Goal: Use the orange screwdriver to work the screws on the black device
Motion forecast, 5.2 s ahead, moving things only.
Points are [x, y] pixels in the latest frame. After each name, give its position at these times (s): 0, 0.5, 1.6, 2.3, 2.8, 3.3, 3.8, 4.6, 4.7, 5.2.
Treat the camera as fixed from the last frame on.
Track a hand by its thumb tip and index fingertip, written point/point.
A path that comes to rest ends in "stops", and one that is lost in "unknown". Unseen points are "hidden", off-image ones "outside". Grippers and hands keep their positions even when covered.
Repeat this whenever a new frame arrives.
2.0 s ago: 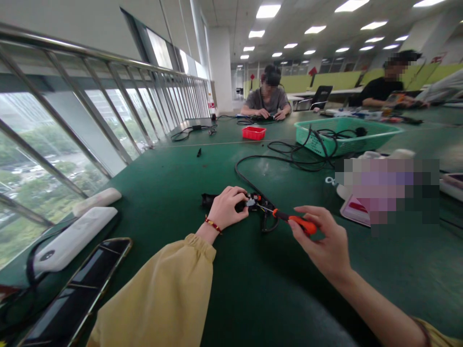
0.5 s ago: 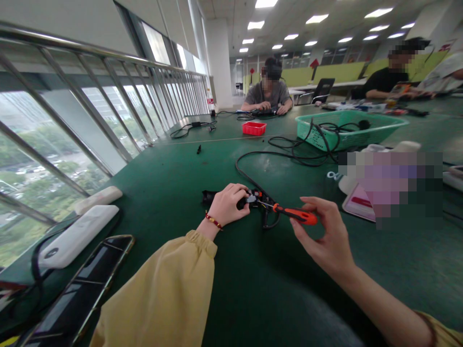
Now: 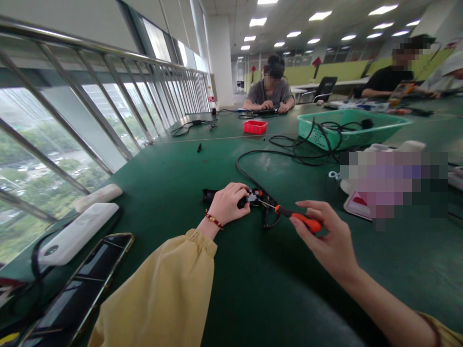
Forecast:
orange and black screwdriver: [294, 218] [294, 215] [294, 218] [294, 212] [293, 219] [294, 213] [293, 218] [282, 231] [277, 235] [277, 244]
black corded device: [239, 198] [240, 198] [240, 198] [240, 198] [241, 198] [242, 198] [242, 197] [241, 197] [239, 198] [171, 216]
left hand: [247, 203]/[248, 198] [247, 203]/[249, 199] [247, 203]/[249, 198] [246, 203]/[248, 198] [246, 202]/[248, 198] [247, 203]/[248, 198] [247, 203]/[248, 198] [237, 192]/[238, 187] [237, 199]/[238, 192] [180, 215]/[171, 212]
right hand: [295, 221]/[299, 206] [294, 222]/[301, 203] [293, 223]/[299, 203] [296, 222]/[305, 198] [292, 223]/[298, 220] [293, 222]/[299, 213] [291, 222]/[299, 204] [276, 248]/[269, 231] [275, 253]/[265, 237] [276, 259]/[263, 246]

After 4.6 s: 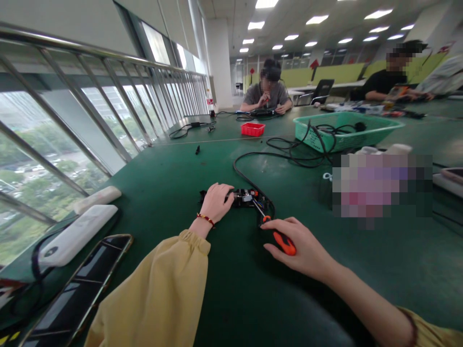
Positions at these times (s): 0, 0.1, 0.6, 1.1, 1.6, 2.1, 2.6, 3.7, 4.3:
orange and black screwdriver: [275, 231] [271, 235] [270, 243] [269, 244] [269, 244] [283, 221] [281, 221] [274, 239] [270, 237]
black corded device: [234, 199] [233, 199] [168, 217] [138, 214] [131, 209] [226, 202] [226, 201] [226, 201] [222, 197]
left hand: [233, 193]/[235, 189] [234, 200]/[234, 194] [178, 217]/[168, 213] [145, 213]/[145, 205] [138, 209]/[134, 200] [232, 200]/[231, 190] [179, 201]/[184, 194] [212, 217]/[219, 217] [231, 195]/[233, 195]
right hand: [269, 247]/[263, 232] [269, 252]/[260, 237] [269, 258]/[257, 246] [268, 256]/[257, 244] [268, 257]/[257, 245] [276, 228]/[272, 220] [275, 230]/[270, 222] [270, 249]/[261, 244] [270, 249]/[259, 241]

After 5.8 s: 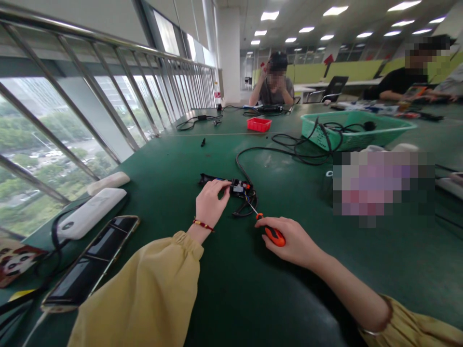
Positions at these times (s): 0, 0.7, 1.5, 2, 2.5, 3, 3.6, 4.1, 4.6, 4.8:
orange and black screwdriver: [267, 227] [268, 227] [287, 207] [286, 208] [285, 210] [286, 209] [285, 210] [284, 216] [278, 214] [278, 219]
black corded device: [226, 185] [227, 184] [234, 194] stops
left hand: [228, 190]/[232, 187] [241, 192]/[241, 184] [242, 203]/[232, 190] [242, 203]/[233, 191] [242, 204]/[233, 191] [242, 204]/[234, 191] [242, 204]/[234, 191] [242, 204]/[234, 191] [240, 201]/[235, 189] [239, 201]/[235, 188]
right hand: [265, 238]/[255, 229] [263, 237]/[255, 225] [285, 213]/[286, 206] [285, 212]/[284, 206] [283, 213]/[282, 208] [288, 214]/[297, 211] [287, 216]/[298, 201] [285, 218]/[290, 209] [280, 222]/[288, 209] [275, 224]/[280, 215]

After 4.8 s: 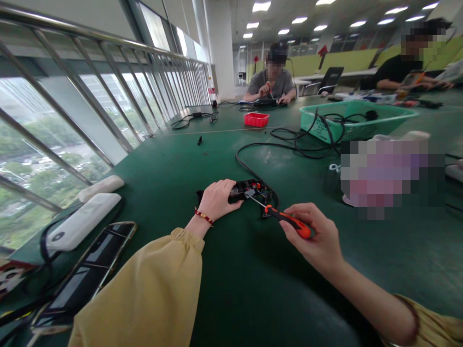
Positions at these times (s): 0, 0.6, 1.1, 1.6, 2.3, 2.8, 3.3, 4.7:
orange and black screwdriver: [285, 219] [286, 211] [286, 217] [286, 209] [285, 211] [285, 220] [284, 215] [294, 210]
right hand: [281, 224]/[287, 214] [289, 220]/[296, 207] [286, 221]/[289, 209] [290, 220]/[299, 202] [288, 222]/[296, 205] [282, 225]/[285, 215] [284, 225]/[288, 213] [291, 212]/[298, 202]

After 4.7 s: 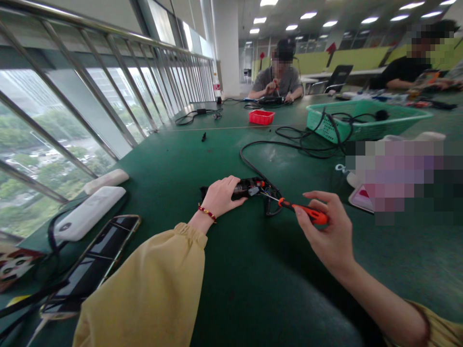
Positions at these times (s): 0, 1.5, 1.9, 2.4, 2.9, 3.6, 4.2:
orange and black screwdriver: [299, 209] [298, 206] [296, 214] [297, 204] [296, 214] [267, 241] [269, 236]
black corded device: [238, 189] [238, 189] [238, 189] [239, 189] [238, 189] [206, 190] [148, 190]
left hand: [245, 197]/[240, 185] [246, 197]/[240, 185] [246, 197]/[240, 185] [246, 198]/[240, 185] [243, 195]/[240, 185] [213, 192]/[208, 186] [153, 191]/[151, 184]
right hand: [296, 211]/[303, 201] [295, 213]/[308, 196] [294, 213]/[300, 200] [296, 214]/[307, 197] [292, 215]/[296, 209] [270, 257]/[259, 247] [270, 251]/[260, 239]

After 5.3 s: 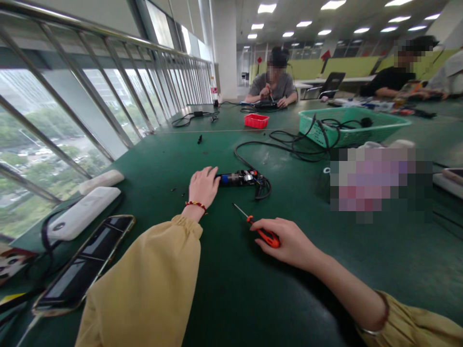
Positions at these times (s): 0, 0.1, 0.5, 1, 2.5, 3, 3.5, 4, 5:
orange and black screwdriver: [259, 230] [259, 229] [259, 227] [282, 208] [271, 225] [270, 226] [269, 227] [260, 240] [282, 220]
left hand: [217, 178]/[217, 169] [192, 181]/[190, 173] [196, 198]/[201, 193] [224, 206]/[231, 204] [234, 185]/[239, 183] [217, 195]/[225, 190] [223, 199]/[227, 200] [230, 194]/[235, 191] [222, 195]/[226, 177]
right hand: [259, 242]/[251, 232] [259, 242]/[251, 232] [257, 241]/[250, 231] [275, 209]/[274, 210] [264, 228]/[261, 230] [263, 232]/[260, 230] [263, 232]/[259, 233] [253, 249]/[251, 247] [278, 222]/[278, 219]

